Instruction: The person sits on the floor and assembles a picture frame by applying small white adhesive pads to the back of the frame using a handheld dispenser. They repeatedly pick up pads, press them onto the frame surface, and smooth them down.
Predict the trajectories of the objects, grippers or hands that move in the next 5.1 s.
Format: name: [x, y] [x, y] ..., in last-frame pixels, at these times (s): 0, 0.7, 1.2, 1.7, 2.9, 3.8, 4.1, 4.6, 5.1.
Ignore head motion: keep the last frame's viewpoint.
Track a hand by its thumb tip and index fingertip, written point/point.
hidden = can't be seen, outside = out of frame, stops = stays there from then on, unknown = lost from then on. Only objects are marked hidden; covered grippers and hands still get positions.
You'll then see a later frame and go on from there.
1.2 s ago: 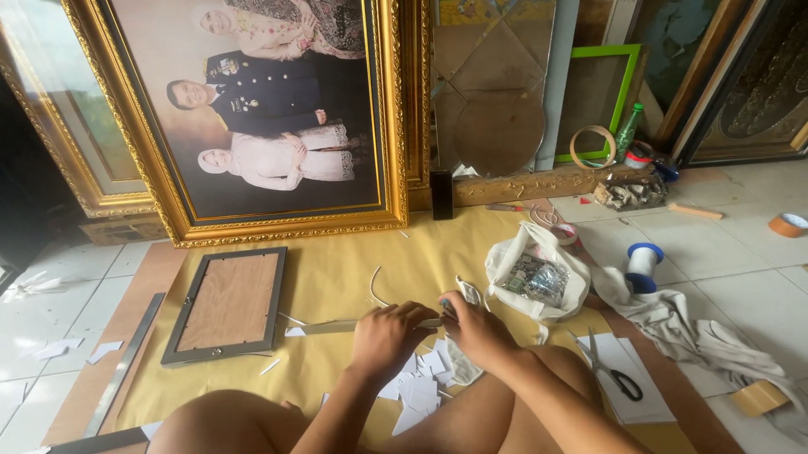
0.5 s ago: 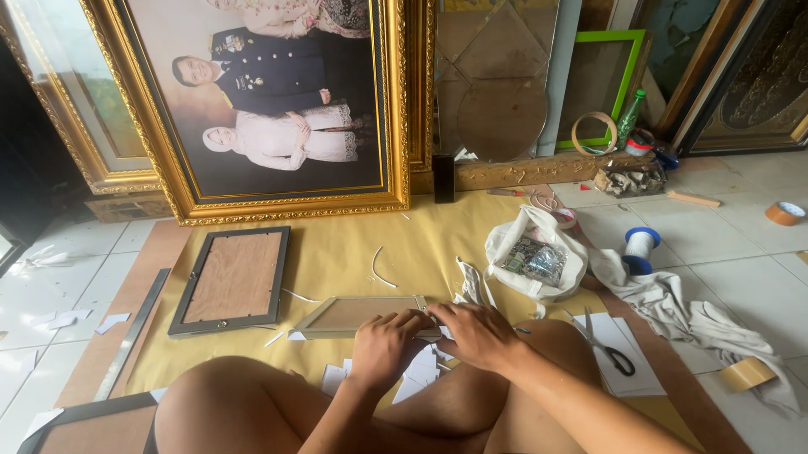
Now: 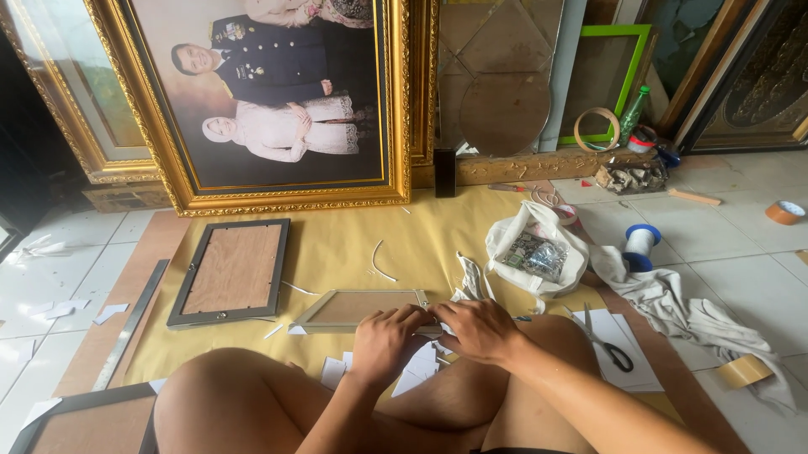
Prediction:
silver picture frame with white corner pads: [362, 310] [362, 270] [371, 242] [372, 238] [373, 228] [357, 252] stops
small blue and metal stapler: [437, 317] [446, 256] [453, 212] [444, 197] [437, 205] [415, 237] stops
left hand: [427, 332]/[427, 321] [416, 272]/[417, 262] [421, 225]/[416, 220] [420, 214]/[415, 211] [419, 204]/[416, 204] [403, 252]/[405, 247] [402, 253]/[405, 249] [401, 250]/[405, 246] [409, 251]/[406, 244]
right hand: [434, 335]/[432, 310] [430, 273]/[426, 252] [432, 221]/[430, 218] [424, 213]/[437, 216] [424, 210]/[426, 204] [410, 259]/[402, 236] [405, 259]/[401, 240] [405, 256]/[403, 241] [411, 252]/[407, 243]

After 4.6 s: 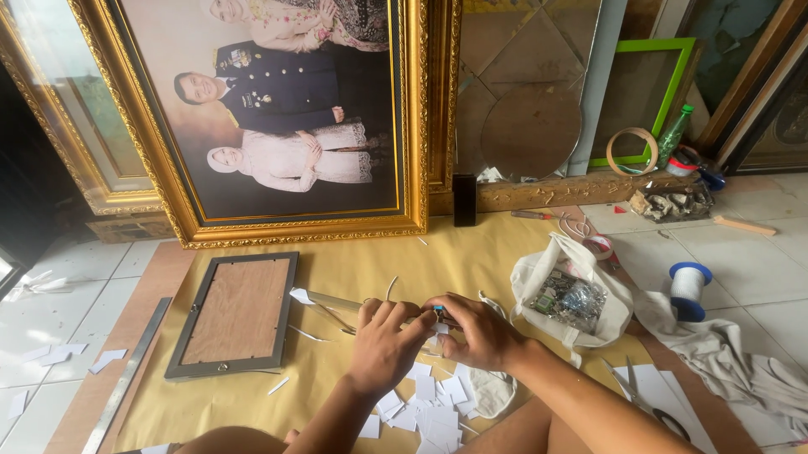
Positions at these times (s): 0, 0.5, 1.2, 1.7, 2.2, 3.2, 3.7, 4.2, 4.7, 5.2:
silver picture frame with white corner pads: [376, 325] [374, 320] [386, 307] [394, 297] [387, 304] [401, 311] [397, 308] [405, 302] [404, 292] [288, 320]
small blue and metal stapler: [444, 314] [443, 312] [461, 311] [459, 313] [471, 317] [475, 344] [477, 360] stops
left hand: [427, 322]/[431, 318] [436, 322]/[432, 313] [344, 312]/[314, 296] [332, 305]/[345, 326] [334, 315]/[343, 334] [335, 313]/[339, 307] [338, 308]/[355, 329] [340, 310]/[358, 309] [331, 311]/[360, 323] [143, 333]/[219, 310]
right hand: [433, 338]/[428, 310] [440, 330]/[433, 311] [439, 319]/[442, 309] [450, 317]/[448, 313] [468, 317]/[469, 305] [464, 318]/[489, 299] [406, 277]/[409, 267] [482, 291]/[483, 300] [472, 309]/[465, 316] [356, 291]/[364, 271]

